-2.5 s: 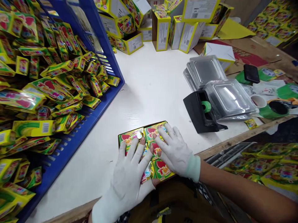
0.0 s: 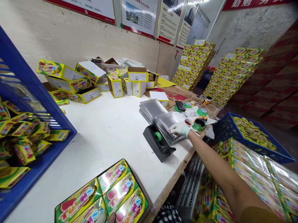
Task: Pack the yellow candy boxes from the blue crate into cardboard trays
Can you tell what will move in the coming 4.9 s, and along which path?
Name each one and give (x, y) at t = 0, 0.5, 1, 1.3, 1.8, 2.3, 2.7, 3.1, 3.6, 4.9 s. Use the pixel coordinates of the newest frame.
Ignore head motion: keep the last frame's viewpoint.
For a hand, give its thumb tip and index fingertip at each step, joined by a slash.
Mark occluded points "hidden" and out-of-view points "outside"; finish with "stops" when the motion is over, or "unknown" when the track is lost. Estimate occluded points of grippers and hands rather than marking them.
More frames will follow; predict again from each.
filled yellow candy tray: hidden hidden outside outside outside outside outside outside outside (116, 185)
clear plastic lid: hidden (171, 127) (105, 173) outside outside outside (112, 220) outside outside (116, 177)

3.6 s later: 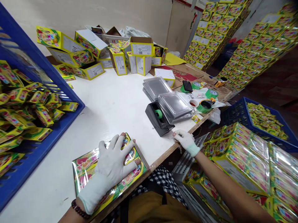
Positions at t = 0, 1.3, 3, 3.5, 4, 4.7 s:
filled yellow candy tray: (110, 173) (111, 143) (105, 140) (97, 141) (102, 143) (111, 136)
clear plastic lid: (110, 172) (116, 140) (116, 136) (113, 134) (116, 137) (115, 133)
left hand: (138, 158)/(135, 142) (121, 166)/(128, 156) (127, 158)/(127, 156) (102, 148)/(101, 141) (99, 167)/(90, 155) (107, 161)/(109, 159)
right hand: (173, 134)/(175, 138) (171, 122)/(170, 125) (128, 156)/(132, 159) (128, 125)/(131, 115) (126, 158)/(113, 159) unknown

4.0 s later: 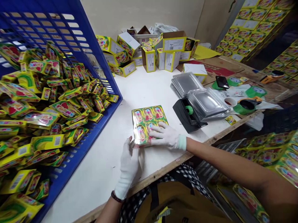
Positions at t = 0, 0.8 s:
left hand: (139, 147)/(132, 136) (145, 143)/(147, 141)

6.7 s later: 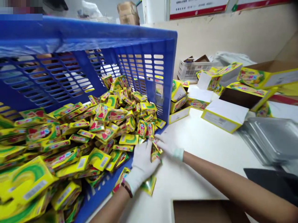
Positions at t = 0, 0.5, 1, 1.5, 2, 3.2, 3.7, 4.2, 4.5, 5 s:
open brown cardboard tray: (210, 212) (210, 212) (210, 212) (210, 212) (210, 212) (210, 212) (210, 212) (210, 212) (210, 212) outside
yellow candy box: (157, 146) (181, 161) (188, 168) outside outside outside stops
yellow candy box: hidden (166, 183) (152, 191) outside outside outside outside outside outside outside
yellow candy box: hidden hidden hidden outside outside (155, 212) outside outside outside outside
yellow candy box: (121, 180) (122, 195) stops
yellow candy box: hidden (157, 168) (160, 177) stops
left hand: (158, 154)/(152, 140) (162, 193)/(159, 174) (156, 206)/(148, 190) outside/(174, 218) outside outside/(148, 201) outside/(164, 206) outside/(178, 211) outside/(195, 221) outside/(171, 206)
right hand: (156, 139)/(153, 134) (187, 152)/(182, 145) (180, 167)/(178, 153) outside outside outside/(181, 211) outside outside outside outside/(188, 205)

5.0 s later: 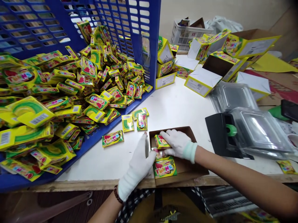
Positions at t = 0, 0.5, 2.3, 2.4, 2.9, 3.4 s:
open brown cardboard tray: (178, 155) (176, 157) (172, 157) stops
yellow candy box: (113, 138) (113, 138) hidden (177, 169) (183, 169) (183, 169)
yellow candy box: (142, 121) (142, 121) (144, 119) (143, 120) (168, 137) hidden
yellow candy box: (128, 123) (128, 123) (128, 123) (128, 123) (128, 123) (126, 116)
left hand: (152, 148)/(148, 133) (151, 147)/(149, 135) (149, 127)/(141, 118) (147, 128)/(140, 118) (149, 127)/(146, 119) (129, 125)/(126, 120)
right hand: (163, 153)/(161, 134) (165, 149)/(160, 141) unknown

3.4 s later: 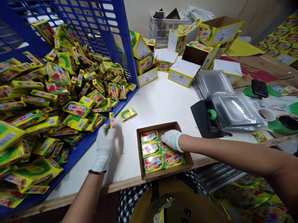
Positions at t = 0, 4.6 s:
left hand: (116, 128)/(112, 124) outside

